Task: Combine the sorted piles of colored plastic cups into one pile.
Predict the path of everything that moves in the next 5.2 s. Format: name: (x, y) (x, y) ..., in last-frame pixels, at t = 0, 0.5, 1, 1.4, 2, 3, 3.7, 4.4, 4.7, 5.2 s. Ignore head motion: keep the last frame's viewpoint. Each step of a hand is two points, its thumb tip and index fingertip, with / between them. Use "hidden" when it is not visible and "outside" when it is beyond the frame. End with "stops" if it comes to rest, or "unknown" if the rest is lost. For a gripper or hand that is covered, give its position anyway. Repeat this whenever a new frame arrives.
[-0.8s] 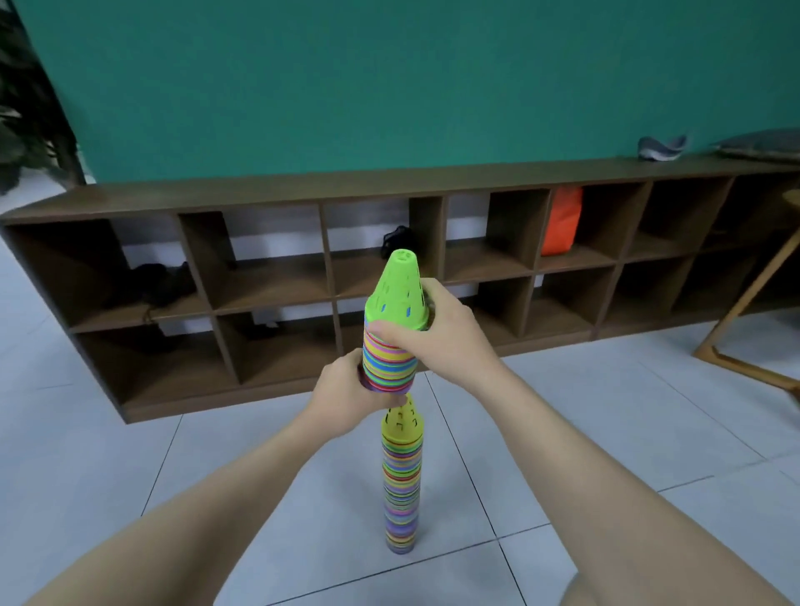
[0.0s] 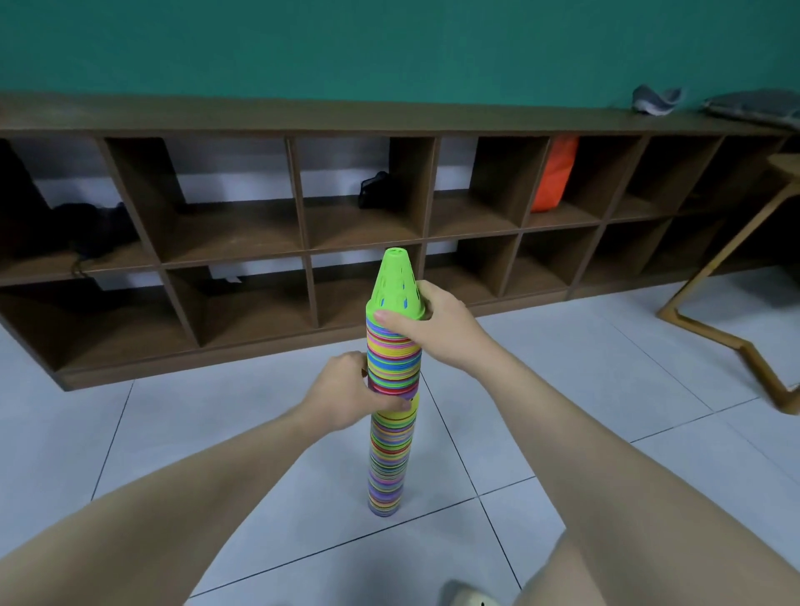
short stack of colored cups with green top: (394, 330) (396, 350) (395, 350) (396, 356) (394, 353) (418, 345) (495, 336) (533, 340) stops
tall stack of colored cups: (389, 460) (389, 460) (389, 460) (389, 460) (389, 460) (385, 443) (413, 435) (428, 435) stops
left hand: (412, 404)/(395, 374) (402, 421)/(398, 390) (402, 392)/(393, 360) (398, 406)/(386, 360) (350, 494)/(329, 441) (388, 513)/(375, 496) (398, 510)/(379, 497) (380, 478)/(393, 486) (385, 486)/(397, 490) (385, 475)/(402, 477)
right hand: (376, 313)/(392, 298) (380, 343)/(386, 319) (381, 330)/(385, 314) (383, 347)/(393, 316) (381, 353)/(395, 315) (384, 340)/(391, 319) (475, 320)/(474, 310) (508, 319)/(511, 315) (517, 320)/(514, 319) (514, 314)/(514, 312)

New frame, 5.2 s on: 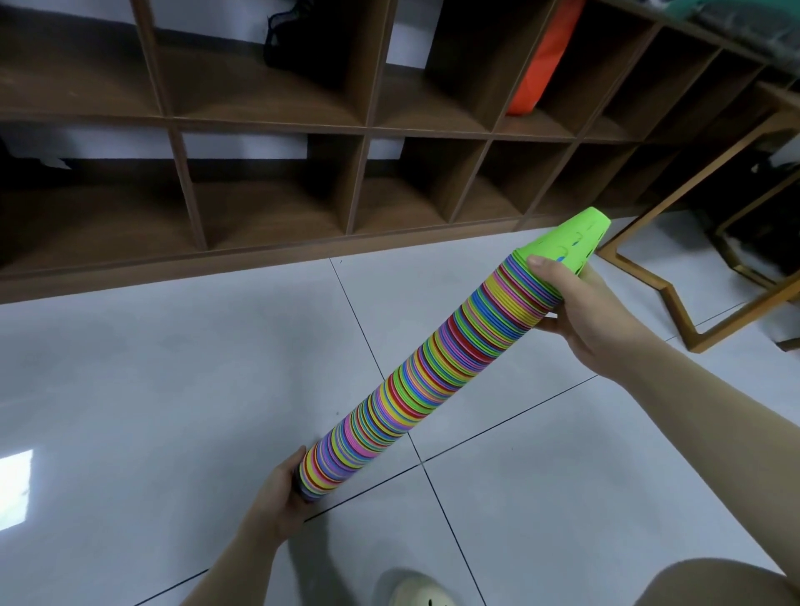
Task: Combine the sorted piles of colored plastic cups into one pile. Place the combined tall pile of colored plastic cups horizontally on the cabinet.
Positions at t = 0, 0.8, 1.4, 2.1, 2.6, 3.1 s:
short stack of colored cups with green top: (526, 285) (657, 198) (711, 110) (415, 153) outside hidden
tall stack of colored cups: (378, 420) (377, 321) (136, 104) (100, 173) outside hidden
left hand: (307, 453)/(330, 452) (251, 365)/(263, 351) outside outside unknown
right hand: (524, 257)/(518, 252) (698, 150)/(673, 161) (742, 82)/(654, 100) (442, 155)/(417, 161) outside unknown

